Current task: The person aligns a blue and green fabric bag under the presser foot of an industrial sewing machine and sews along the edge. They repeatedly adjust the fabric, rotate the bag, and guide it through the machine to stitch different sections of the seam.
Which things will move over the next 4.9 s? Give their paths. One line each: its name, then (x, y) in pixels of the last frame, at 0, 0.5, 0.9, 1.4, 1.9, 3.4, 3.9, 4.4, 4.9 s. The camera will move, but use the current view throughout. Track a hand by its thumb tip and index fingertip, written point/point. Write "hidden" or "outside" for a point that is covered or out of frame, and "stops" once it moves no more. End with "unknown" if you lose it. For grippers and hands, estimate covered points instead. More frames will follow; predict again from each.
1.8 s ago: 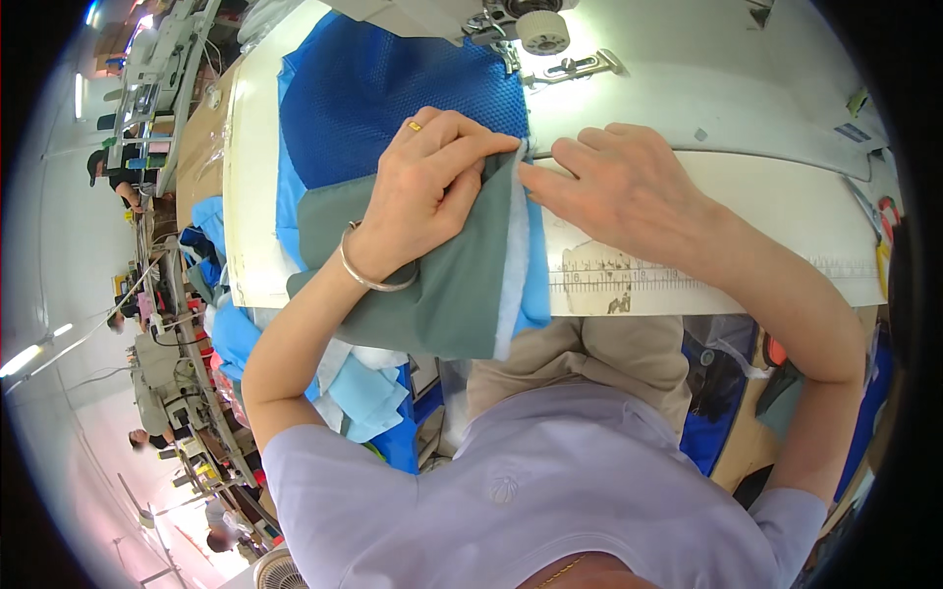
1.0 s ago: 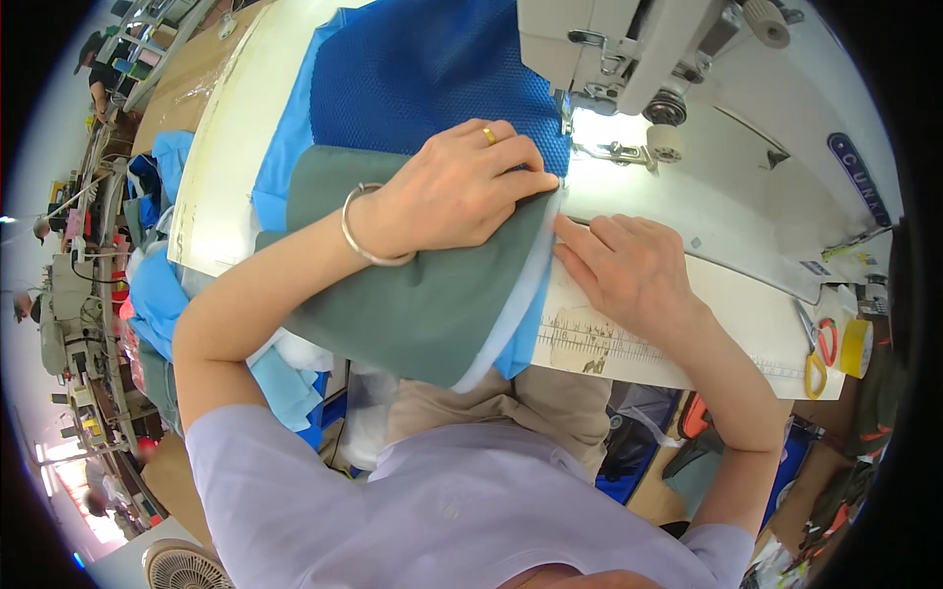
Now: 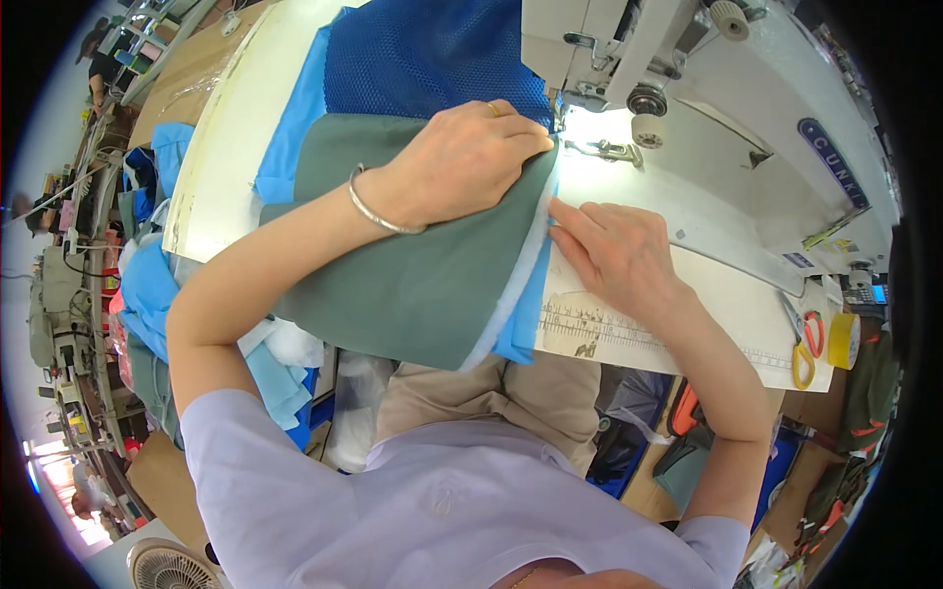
blue and green fabric bag: (420, 221) (417, 229) (416, 226) (414, 230) (414, 221) (403, 217) (398, 202) (404, 227) (408, 231)
left hand: (515, 158)/(549, 146) (521, 165)/(556, 152) (530, 184)/(532, 162) (518, 152)/(511, 146) (528, 170)/(527, 159) (509, 154)/(505, 145) (520, 158)/(518, 153) (525, 175)/(531, 169) (535, 175)/(540, 167)
right hand: (554, 232)/(557, 212) (566, 222)/(559, 193) (580, 189)/(564, 148) (580, 190)/(559, 147) (578, 202)/(558, 172) (578, 190)/(562, 145) (570, 199)/(550, 161) (581, 208)/(557, 181) (589, 186)/(572, 166)

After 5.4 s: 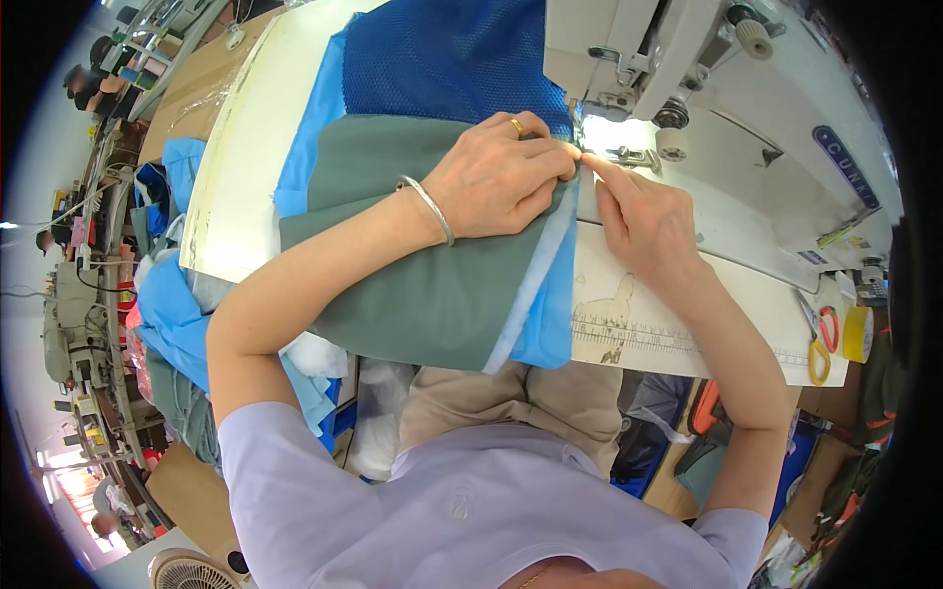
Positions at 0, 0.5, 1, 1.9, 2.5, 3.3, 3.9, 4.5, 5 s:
blue and green fabric bag: (435, 243) (432, 236) (428, 252) (440, 349) (435, 304) (408, 250) (416, 326) (508, 314) (512, 298)
left hand: (547, 175)/(561, 173) (545, 178)/(558, 173) (532, 187)/(553, 178) (340, 447)/(361, 420) (370, 162)/(353, 151) (314, 69)/(333, 77) (320, 251)/(335, 221) (380, 150)/(401, 159) (453, 170)/(465, 148)
right hand: (604, 187)/(589, 158) (600, 189)/(588, 168) (602, 180)/(588, 160) (524, 402)/(519, 369) (474, 444)/(470, 429) (421, 469)/(405, 441) (444, 512)/(431, 445) (593, 445)/(589, 398) (560, 423)/(546, 393)

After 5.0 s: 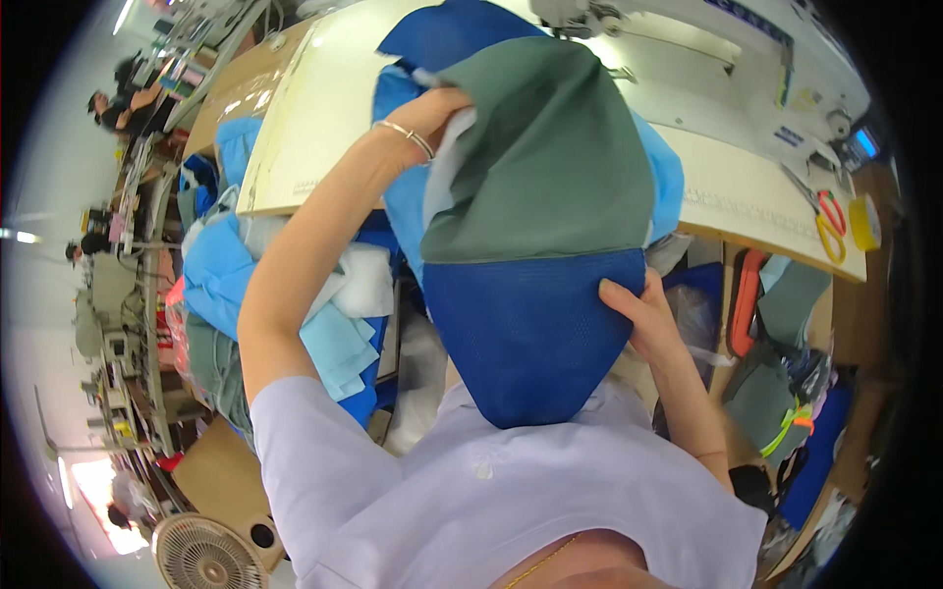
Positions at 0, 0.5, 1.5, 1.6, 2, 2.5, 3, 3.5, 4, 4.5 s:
blue and green fabric bag: (538, 177) (459, 172) (470, 148) (466, 132) (465, 141) (466, 163) (471, 150) (467, 151) (473, 142) (467, 143)
left hand: (481, 90)/(487, 85) (362, 67)/(377, 63) (489, 159)/(516, 124) (493, 204)/(522, 171) (509, 206)/(535, 178) (484, 54)/(491, 33) (494, 26)/(494, 17) (548, 143)/(525, 122) (532, 110)/(521, 113) (524, 130)/(525, 127)
right hand: (599, 282)/(582, 268) (475, 360)/(469, 346) (502, 276)/(503, 261) (494, 280)/(489, 269) (498, 267)/(487, 259) (485, 292)/(510, 333) (490, 293)/(492, 312) (502, 294)/(496, 295) (503, 283)/(493, 291) (502, 277)/(493, 277)

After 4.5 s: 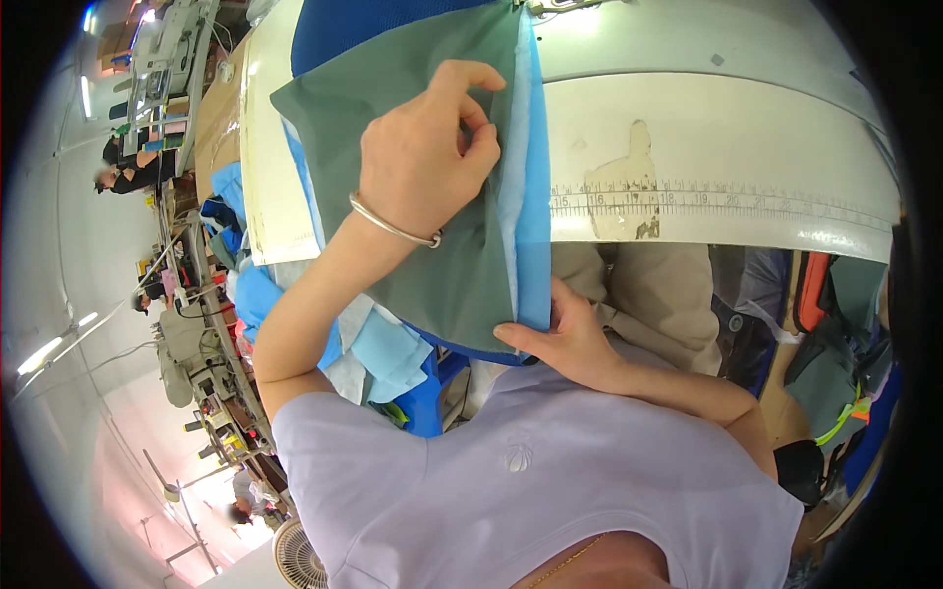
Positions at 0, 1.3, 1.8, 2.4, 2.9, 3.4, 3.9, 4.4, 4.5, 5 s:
left hand: (486, 126)/(488, 120) (510, 172)/(511, 140) (507, 154)/(495, 121) (505, 171)/(487, 169) (506, 157)/(494, 148) (517, 163)/(503, 154) (512, 161)/(495, 153) (520, 166)/(510, 160) (525, 168)/(513, 161) (517, 158)/(544, 115)
right hand: (505, 315)/(501, 304) (512, 314)/(511, 315) (520, 324)/(526, 336) (546, 188)/(535, 148) (549, 204)/(544, 166) (577, 288)/(573, 263) (551, 270)/(539, 288) (533, 261)/(528, 281) (526, 266)/(528, 287) (530, 282)/(535, 302)

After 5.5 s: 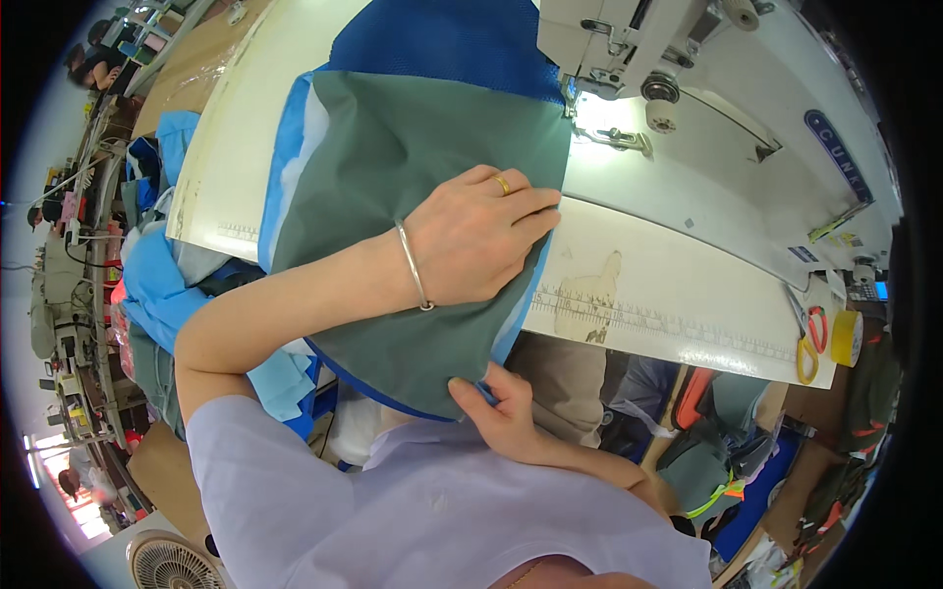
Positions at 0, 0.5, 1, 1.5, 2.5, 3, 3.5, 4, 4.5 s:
blue and green fabric bag: (420, 221) (429, 206) (425, 215) (426, 206) (402, 368) (343, 244) (370, 316) (432, 273) (424, 244)
left hand: (518, 241)/(558, 214) (535, 181)/(563, 165) (512, 228)/(547, 211) (515, 223)/(552, 211) (202, 358)/(273, 286) (122, 160)/(141, 84) (248, 435)/(248, 374) (318, 269)/(304, 286) (404, 117)/(382, 77)
right hand: (450, 388)/(438, 364) (465, 361)/(466, 322) (442, 416)/(439, 388) (434, 406)/(415, 390) (792, 333)/(702, 220) unknown

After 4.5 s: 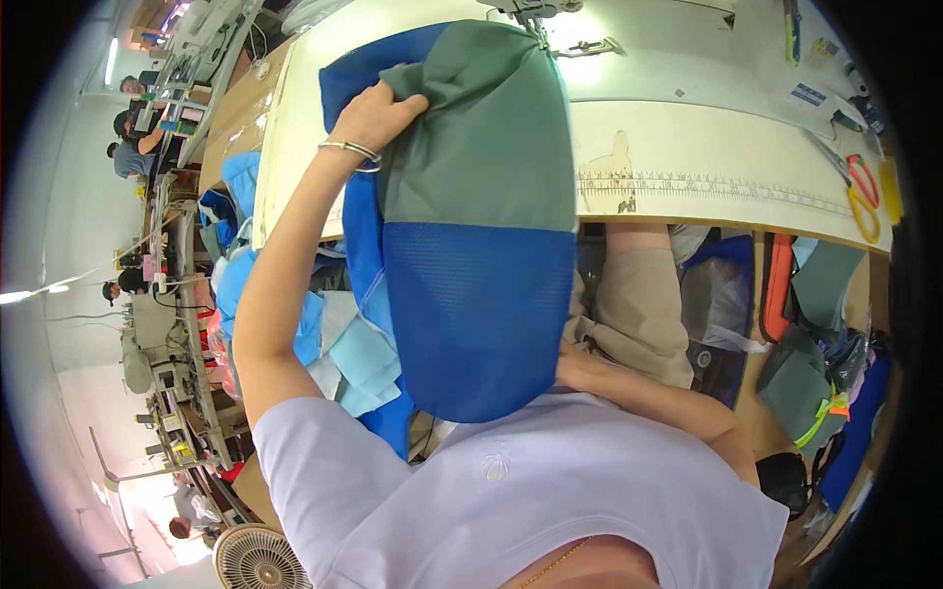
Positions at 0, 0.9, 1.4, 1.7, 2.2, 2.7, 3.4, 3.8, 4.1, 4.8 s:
blue and green fabric bag: (471, 191) (465, 183) (446, 158) (447, 164) (453, 162) (453, 165) (453, 126) (447, 138) (451, 150) (455, 169)
left hand: (423, 97)/(398, 77) (475, 45)/(466, 38) (531, 108)/(517, 80) (524, 141)/(505, 125) (533, 158)/(508, 154) (531, 170)/(511, 173) (524, 155)/(512, 155) (528, 163)/(533, 149) (528, 166)/(556, 135) (530, 169)/(558, 132)
right hand: (508, 360)/(492, 344) (492, 314)/(486, 306) (484, 320)/(481, 315) (492, 332)/(496, 329) (512, 335)/(516, 329) (527, 335)/(533, 326) (557, 186)/(550, 165) (580, 224)/(566, 196) (571, 273)/(568, 246) (512, 339)/(517, 338)

